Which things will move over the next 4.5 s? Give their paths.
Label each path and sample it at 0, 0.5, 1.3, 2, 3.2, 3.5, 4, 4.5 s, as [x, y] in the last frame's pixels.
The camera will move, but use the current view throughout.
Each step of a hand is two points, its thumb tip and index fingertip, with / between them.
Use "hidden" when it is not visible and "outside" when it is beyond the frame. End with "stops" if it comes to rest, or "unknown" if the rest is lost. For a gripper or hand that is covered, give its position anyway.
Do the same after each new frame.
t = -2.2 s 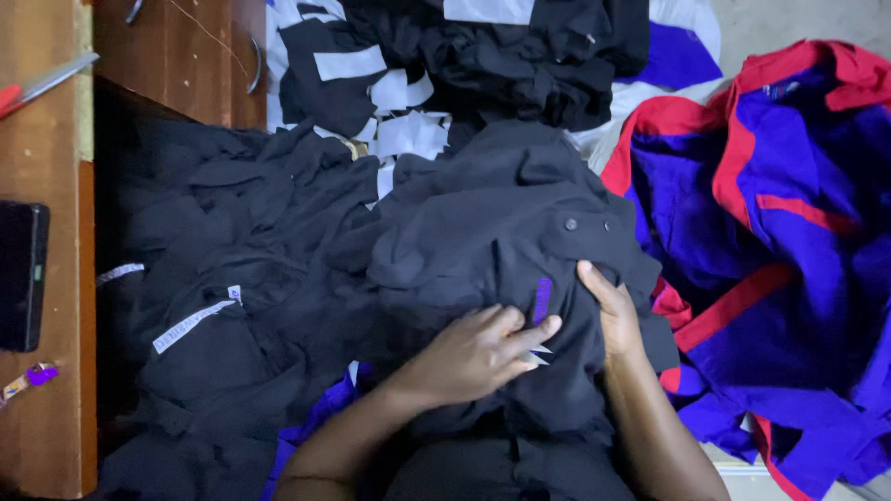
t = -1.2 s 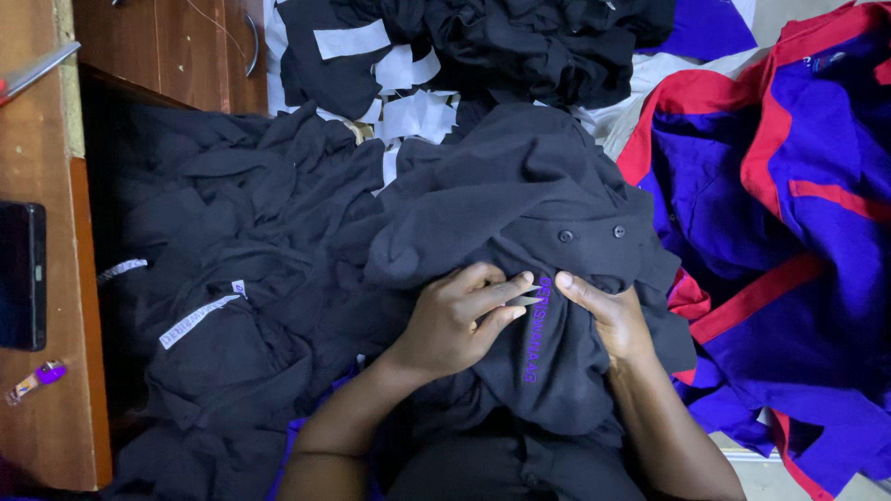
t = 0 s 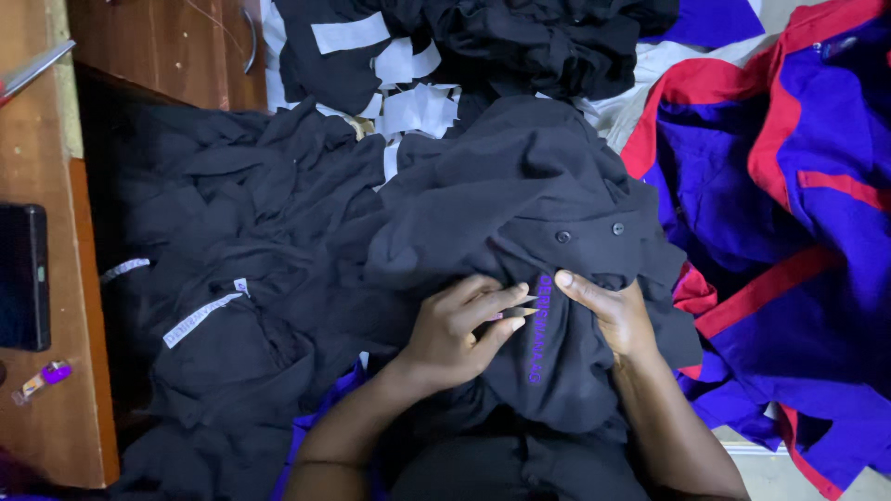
right hand: [559, 285]/[573, 240] [556, 285]/[570, 244] [559, 287]/[574, 244] [553, 282]/[564, 242] [587, 276]/[593, 253] [588, 277]/[594, 255] [583, 274]/[590, 249] [543, 300]/[554, 251]

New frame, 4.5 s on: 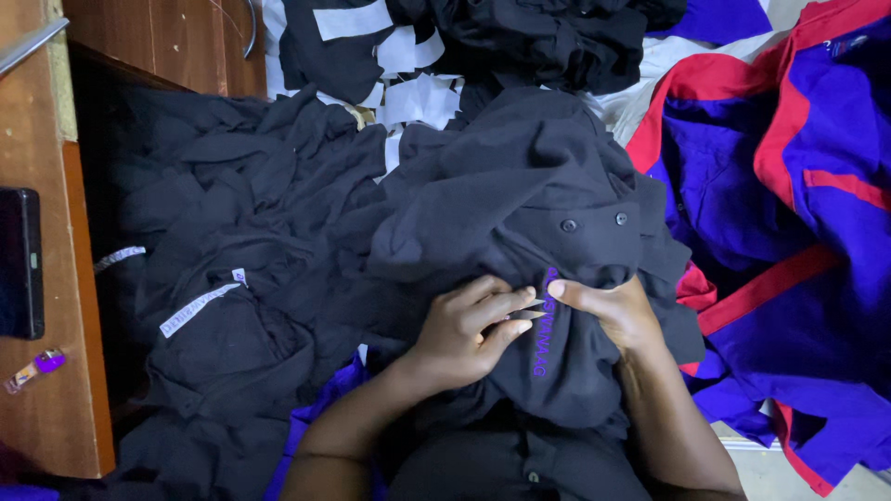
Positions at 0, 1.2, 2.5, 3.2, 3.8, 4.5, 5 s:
small thread snips: [523, 310] [519, 321] [527, 309] [505, 363] [501, 330] [519, 318] [513, 323]
black shirt with purple embroidery: [528, 250] [525, 252] [528, 250] [529, 269] [524, 258] stops
left hand: [531, 328]/[537, 304] [526, 337]/[533, 312] [526, 322]/[534, 311] [540, 368]/[551, 327] [524, 330]/[537, 279] [520, 341]/[529, 304] [514, 341]/[525, 310]
right hand: [548, 295]/[560, 246] [549, 291]/[557, 246] [552, 289]/[563, 243] [561, 350]/[561, 308] [546, 313]/[556, 271] [558, 308]/[559, 280] [557, 308]/[554, 278]

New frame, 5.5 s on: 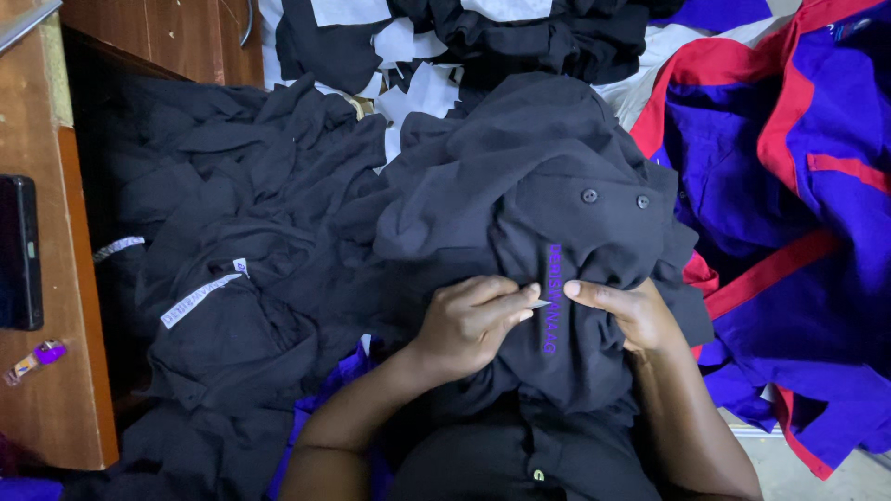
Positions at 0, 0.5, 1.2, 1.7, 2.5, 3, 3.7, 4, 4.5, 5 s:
small thread snips: [533, 305] [526, 311] [526, 317] [536, 310] [527, 328] [529, 327] [535, 330] [540, 323] [531, 345] [533, 343]
left hand: [530, 318]/[541, 298] [531, 326]/[539, 299] [529, 334]/[539, 306] [534, 325]/[541, 308] [529, 343]/[538, 317] [532, 344]/[542, 318] [539, 345]/[546, 321] [539, 335]/[544, 320] [532, 362]/[537, 331] [538, 360]/[540, 332]

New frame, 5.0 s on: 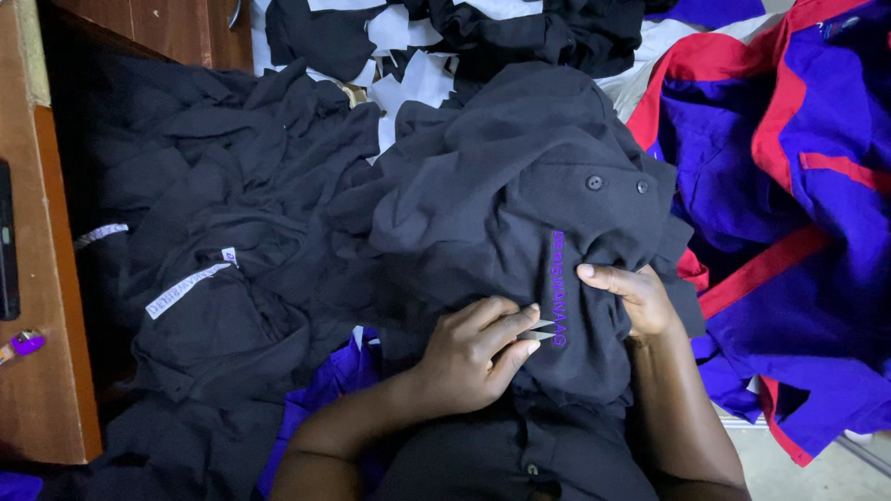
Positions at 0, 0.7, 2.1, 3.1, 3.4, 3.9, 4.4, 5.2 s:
small thread snips: [532, 331] [535, 323] hidden [522, 165] [517, 149] [512, 135] [509, 128] [491, 288]
black shirt with purple embroidery: [539, 230] [533, 227] [535, 248] [565, 215] [544, 152] [520, 88] [533, 103] [753, 316]
black shirt with purple embroidery: hidden hidden hidden hidden [527, 37] [505, 68] outside [596, 161]
left hand: [536, 348]/[539, 320] [534, 335]/[539, 316] [538, 308]/[566, 274] [516, 166]/[542, 124] [508, 159]/[535, 129] [501, 146]/[527, 115] [500, 146]/[525, 112] [477, 145]/[493, 90]
right hand: [583, 281]/[568, 243] [575, 281]/[567, 262] [566, 317]/[555, 288] [520, 246]/[541, 172] [581, 116]/[602, 83] [529, 35]/[543, 40] outside/[551, 2] [824, 215]/[768, 239]

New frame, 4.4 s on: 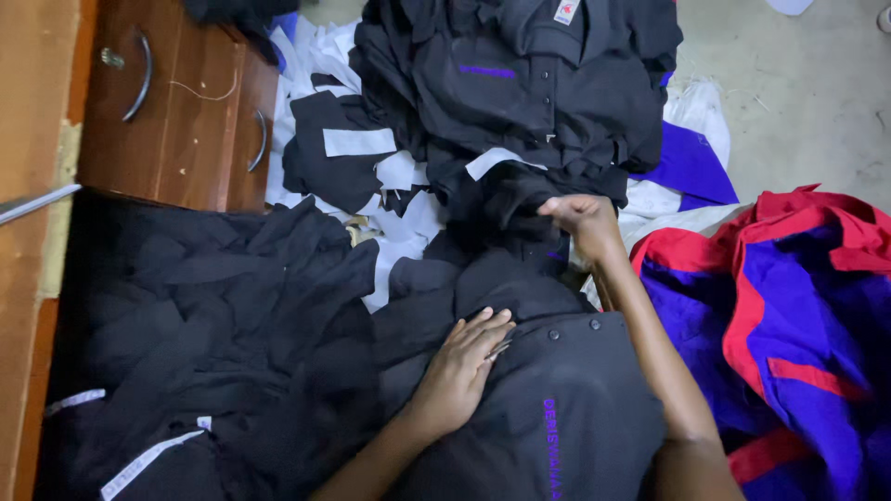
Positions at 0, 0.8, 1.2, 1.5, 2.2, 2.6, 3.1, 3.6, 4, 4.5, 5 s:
small thread snips: [500, 347] outside outside outside outside outside outside outside outside outside outside
black shirt with purple embroidery: [522, 383] outside stops
black shirt with purple embroidery: [512, 216] outside outside outside outside outside outside outside outside outside [472, 446]
left hand: [490, 364]/[515, 333] [467, 435]/[485, 417] outside outside outside outside outside outside outside outside outside
right hand: [549, 211]/[543, 218] outside outside outside outside outside outside outside outside outside [574, 493]/[570, 461]

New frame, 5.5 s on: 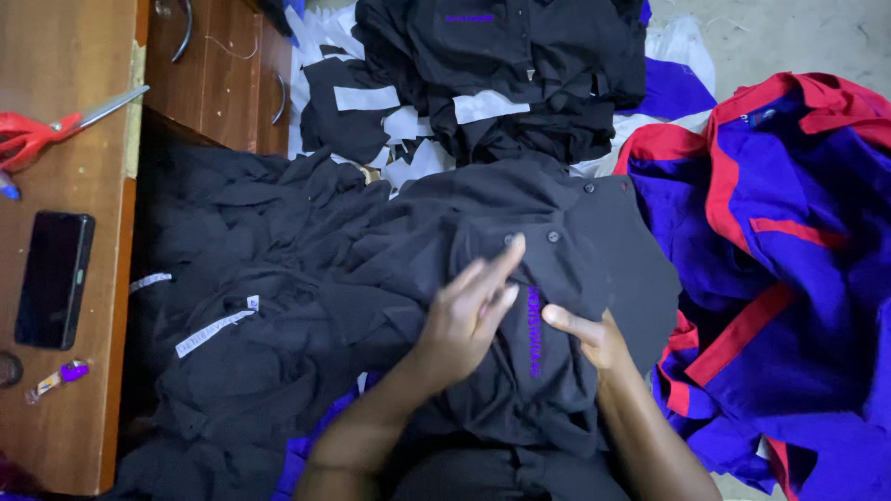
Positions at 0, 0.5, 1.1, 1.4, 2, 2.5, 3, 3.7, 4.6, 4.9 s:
small thread snips: [528, 333] [513, 290] [528, 285] [528, 288] [528, 288] [529, 287] [532, 282] [534, 301] [534, 314] [529, 326]
left hand: [521, 304]/[534, 260] [521, 287]/[531, 250] [528, 306]/[531, 270] [529, 305]/[534, 274] [528, 304]/[536, 276] [526, 302]/[537, 274] [530, 296]/[536, 277] [534, 318]/[535, 288] [538, 332]/[536, 305] [534, 342]/[530, 310]
right hand: [548, 318]/[554, 275] [580, 302]/[559, 292] [574, 310]/[560, 295] [575, 310]/[560, 293] [577, 321]/[560, 299] [578, 325]/[562, 301] [578, 324]/[561, 303] [571, 338]/[562, 315] [565, 348]/[557, 323] [564, 344]/[557, 318]

